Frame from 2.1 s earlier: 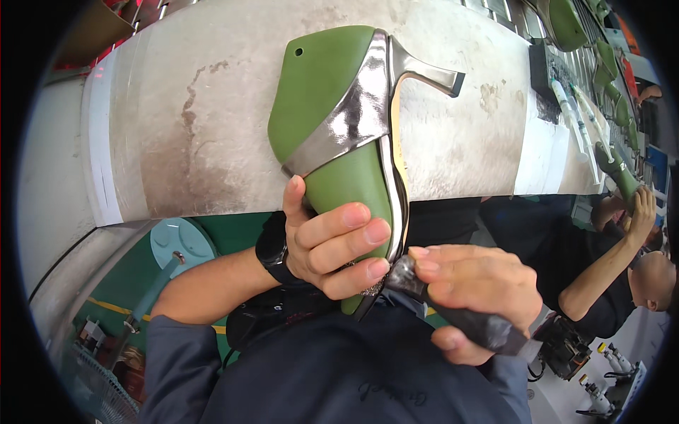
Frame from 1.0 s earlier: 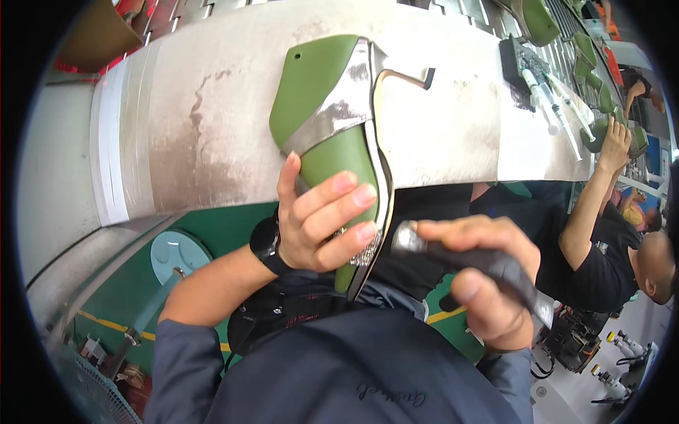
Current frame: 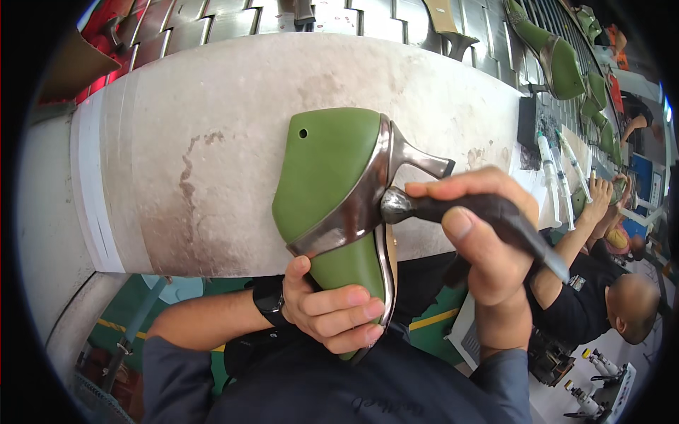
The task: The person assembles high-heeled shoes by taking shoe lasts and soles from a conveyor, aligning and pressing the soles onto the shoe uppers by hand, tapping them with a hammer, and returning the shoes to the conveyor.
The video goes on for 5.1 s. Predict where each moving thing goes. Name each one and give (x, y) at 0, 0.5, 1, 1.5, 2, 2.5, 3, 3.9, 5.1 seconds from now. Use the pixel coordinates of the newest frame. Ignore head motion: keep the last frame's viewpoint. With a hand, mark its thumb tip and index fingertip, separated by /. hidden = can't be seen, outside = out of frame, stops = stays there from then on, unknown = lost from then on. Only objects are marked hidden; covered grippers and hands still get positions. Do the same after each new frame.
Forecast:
silver high-heeled shoe on green last: (342, 225) (339, 234) (339, 309) (542, 7) (546, 32) stops
black cobbler's hammer: (477, 209) (501, 257) (509, 236) stops
silver shoe upper on green last: hidden hidden outside outside outside outside outside outside (188, 267)
tan sole with silver heel: hidden outside outside outside outside outside outside (470, 48) (404, 154)
left hand: (370, 310)/(377, 324) (361, 296)/(356, 313) (165, 378)/(185, 272) (319, 235)/(316, 203) (314, 230)/(310, 204) (301, 228)/(297, 205) (291, 225)/(291, 207) outside (173, 273)/(117, 235)
right hand: (445, 213)/(438, 186) (443, 242)/(437, 215) (491, 250)/(401, 225) (554, 7)/(548, 10) (532, 179)/(540, 158) (561, 187)/(563, 164) (553, 169)/(568, 151) (469, 96)/(462, 52) (406, 226)/(427, 175)

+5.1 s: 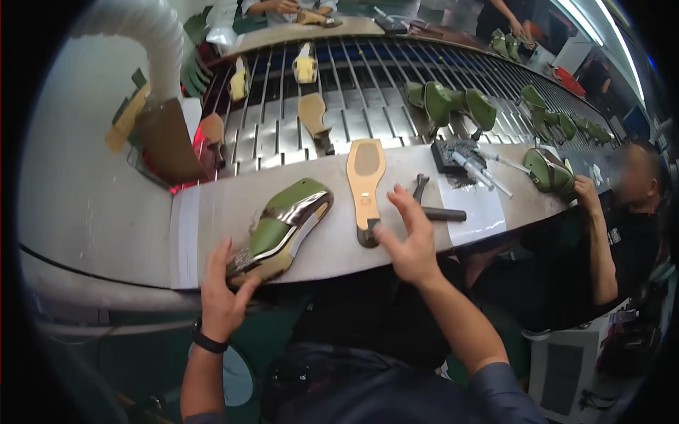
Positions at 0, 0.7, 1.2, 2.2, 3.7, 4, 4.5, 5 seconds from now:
silver shoe upper on green last: (281, 231) (289, 242) (290, 242) (296, 221) (278, 251) (284, 257) (320, 237) (311, 241)
tan sole with silver heel: (366, 189) (351, 186) (362, 198) (383, 272) (316, 295) (322, 284) (352, 234) (340, 233)
left hand: (256, 279)/(232, 239) (315, 308)/(322, 297) (316, 303)/(320, 297) (279, 177)/(292, 142) (291, 263)/(320, 198) (303, 274)/(337, 193) (286, 143)/(348, 133) (292, 163)/(329, 127)
right hand: (379, 219)/(384, 198) (349, 197)/(355, 225) (375, 246)/(377, 233) (378, 288)/(368, 280) (324, 314)/(312, 314) (335, 303)/(322, 302) (373, 223)/(337, 234) (361, 219)/(338, 227)

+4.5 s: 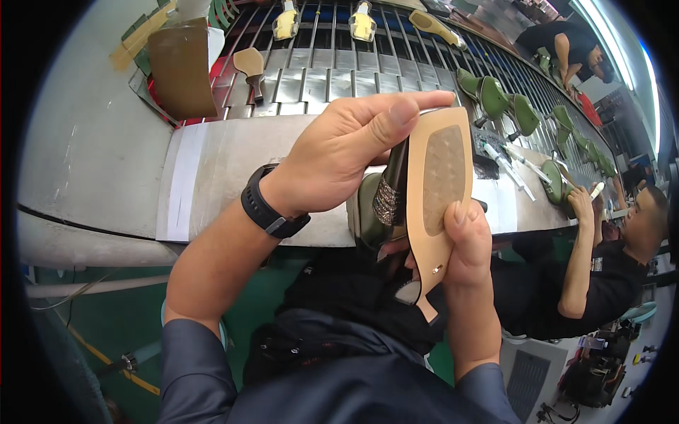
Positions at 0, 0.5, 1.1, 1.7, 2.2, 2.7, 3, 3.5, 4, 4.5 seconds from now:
silver shoe upper on green last: (384, 201) (371, 203) (336, 199) (298, 229) (281, 217) (291, 184) (308, 182) (319, 151) (358, 194) (322, 234)
tan sole with silver heel: (437, 207) (424, 203) (379, 260) (278, 278) (245, 261) (318, 156) (342, 165) (292, 165) (358, 162) (339, 222)
left hand: (406, 91)/(443, 102) (406, 116)/(430, 90) (316, 212)/(370, 164) (252, 205)/(231, 192) (228, 188)/(227, 181) (296, 41)/(323, 36) (330, 49)/(352, 43) (285, 48)/(319, 34) (335, 263)/(323, 206) (283, 217)/(311, 177)
right hand: (453, 199)/(403, 201) (441, 192)/(401, 193) (405, 265)/(392, 269) (299, 301)/(312, 292) (279, 277)/(300, 281) (332, 174)/(327, 202) (365, 158)/(344, 181) (306, 177)/(307, 209) (343, 181)/(315, 198) (410, 227)/(394, 216)

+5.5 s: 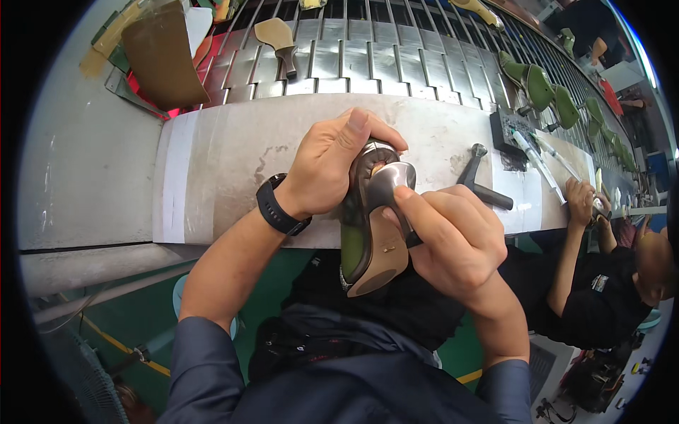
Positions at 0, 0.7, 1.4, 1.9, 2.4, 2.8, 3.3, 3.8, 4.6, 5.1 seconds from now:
silver shoe upper on green last: (358, 223) (342, 223) (362, 203) (364, 200) (362, 207) (364, 207) (369, 207) (372, 205) (356, 188) (357, 189)
tan sole with silver heel: (386, 235) (369, 231) (397, 209) (398, 207) (400, 210) (401, 210) (407, 208) (405, 216) (366, 215) (362, 222)
left hand: (364, 109)/(401, 144) (363, 120)/(398, 153) (397, 90)/(395, 102) (412, 94)/(410, 119) (407, 143)/(408, 112) (412, 144)/(412, 111) (420, 130)/(417, 110) (422, 127)/(416, 109) (348, 235)/(329, 179) (365, 247)/(348, 187)
right hand: (398, 210)/(404, 186) (391, 206)/(385, 171) (398, 141)/(426, 144) (394, 144)/(428, 149) (408, 165)/(404, 185) (397, 166)/(398, 178) (392, 169)/(416, 183) (387, 176)/(422, 189) (375, 206)/(383, 152) (377, 217)/(372, 164)

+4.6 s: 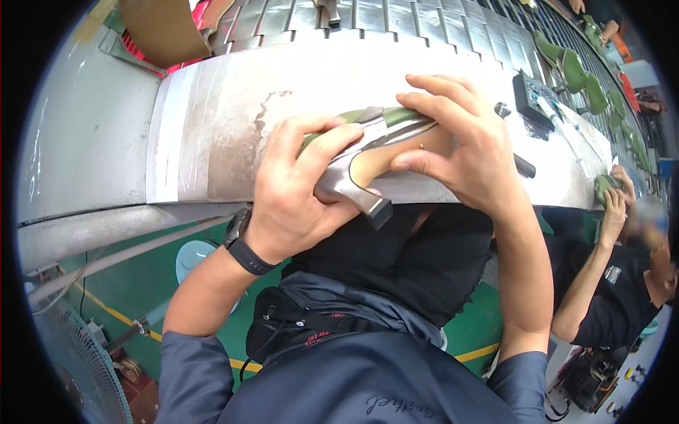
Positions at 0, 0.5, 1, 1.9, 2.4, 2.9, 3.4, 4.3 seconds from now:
black cobbler's hammer: (517, 161) (517, 161) (517, 161) (517, 161) (517, 161) (517, 161) (498, 167) (533, 101)
silver shoe upper on green last: (380, 129) (380, 131) (385, 132) (391, 128) (406, 128) (406, 115) (422, 117) (424, 117)
tan sole with silver heel: (390, 161) (385, 169) (394, 167) (393, 162) (421, 152) (428, 133) (443, 123) (454, 123)
left hand: (368, 185)/(349, 117) (387, 199)/(371, 128) (371, 167)/(365, 107) (376, 162)/(380, 126) (404, 161)/(409, 93) (406, 143)/(408, 84) (447, 121)/(452, 63) (424, 150)/(453, 67)
right hand: (400, 152)/(411, 92) (402, 165)/(398, 105) (411, 156)/(430, 139) (406, 154)/(432, 141) (428, 152)/(432, 88) (467, 123)/(481, 89) (491, 161)/(488, 129) (505, 103)/(498, 89)

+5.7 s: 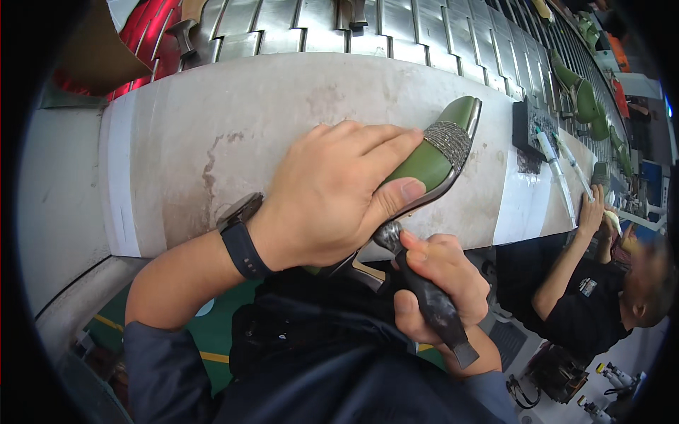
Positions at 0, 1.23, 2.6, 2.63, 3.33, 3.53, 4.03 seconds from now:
black cobbler's hammer: (426, 297) (535, 129) (586, 395) (562, 397) (432, 330) (449, 312) (420, 389)
silver shoe upper on green last: (398, 180) (399, 173) (406, 311) (395, 308) (329, 237) stops
tan sole with silver heel: (408, 215) (429, 178) (470, 334) (459, 334) (371, 250) (369, 239) (373, 240)
left hand: (413, 184)/(416, 132) (421, 189)/(423, 112) (475, 327)/(557, 315) (466, 339)/(526, 333) (378, 300)/(354, 297) (376, 297)/(357, 299) (369, 296)/(356, 293)
right hand: (390, 286)/(413, 252) (530, 90)/(509, 90) outside/(573, 361) outside/(541, 373) (424, 338)/(413, 308) (435, 326)/(428, 292) (385, 380)/(383, 364)

